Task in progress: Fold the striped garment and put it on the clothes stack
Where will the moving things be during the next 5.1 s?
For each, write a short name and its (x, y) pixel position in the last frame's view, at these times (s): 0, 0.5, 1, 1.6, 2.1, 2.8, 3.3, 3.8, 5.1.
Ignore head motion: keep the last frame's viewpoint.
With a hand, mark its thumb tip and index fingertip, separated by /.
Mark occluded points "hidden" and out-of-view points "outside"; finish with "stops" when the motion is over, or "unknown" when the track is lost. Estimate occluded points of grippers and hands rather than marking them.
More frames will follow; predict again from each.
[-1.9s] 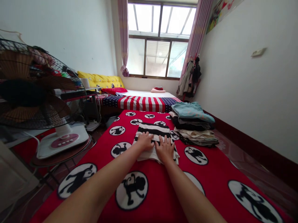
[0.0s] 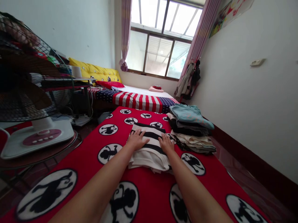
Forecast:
black and white striped garment: (149, 144) (149, 144) (149, 144) (147, 146) (149, 143) (149, 143) (149, 143) (149, 143) (136, 140)
left hand: (149, 139)/(145, 131) (146, 146)/(141, 135) (142, 149)/(139, 139) (135, 161)/(133, 158) (149, 142)/(148, 134) (147, 158)/(148, 141) (144, 159)/(148, 144) (143, 152)/(146, 145) unknown
right hand: (160, 138)/(162, 134) (161, 144)/(163, 139) (162, 148)/(163, 142) (161, 161)/(162, 165) (151, 141)/(152, 134) (151, 153)/(150, 140) (153, 155)/(149, 142) (150, 152)/(150, 142) (158, 132)/(157, 126)

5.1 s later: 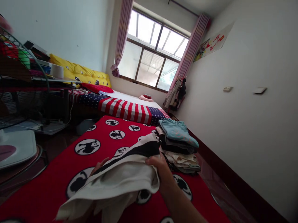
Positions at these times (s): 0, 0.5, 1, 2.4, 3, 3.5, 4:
black and white striped garment: (122, 173) (165, 139) (179, 127) (181, 129) stops

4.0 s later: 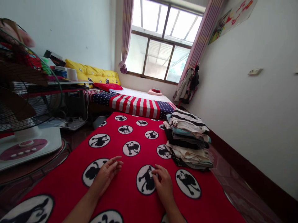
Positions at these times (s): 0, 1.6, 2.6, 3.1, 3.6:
black and white striped garment: (188, 123) (132, 138) (133, 151) (137, 138) (136, 141)
left hand: (120, 162)/(121, 157) (73, 158)/(71, 154) unknown
right hand: (155, 175)/(151, 173) (157, 118)/(159, 123) (169, 161)/(167, 162) (164, 159)/(160, 159) (158, 160)/(153, 165)

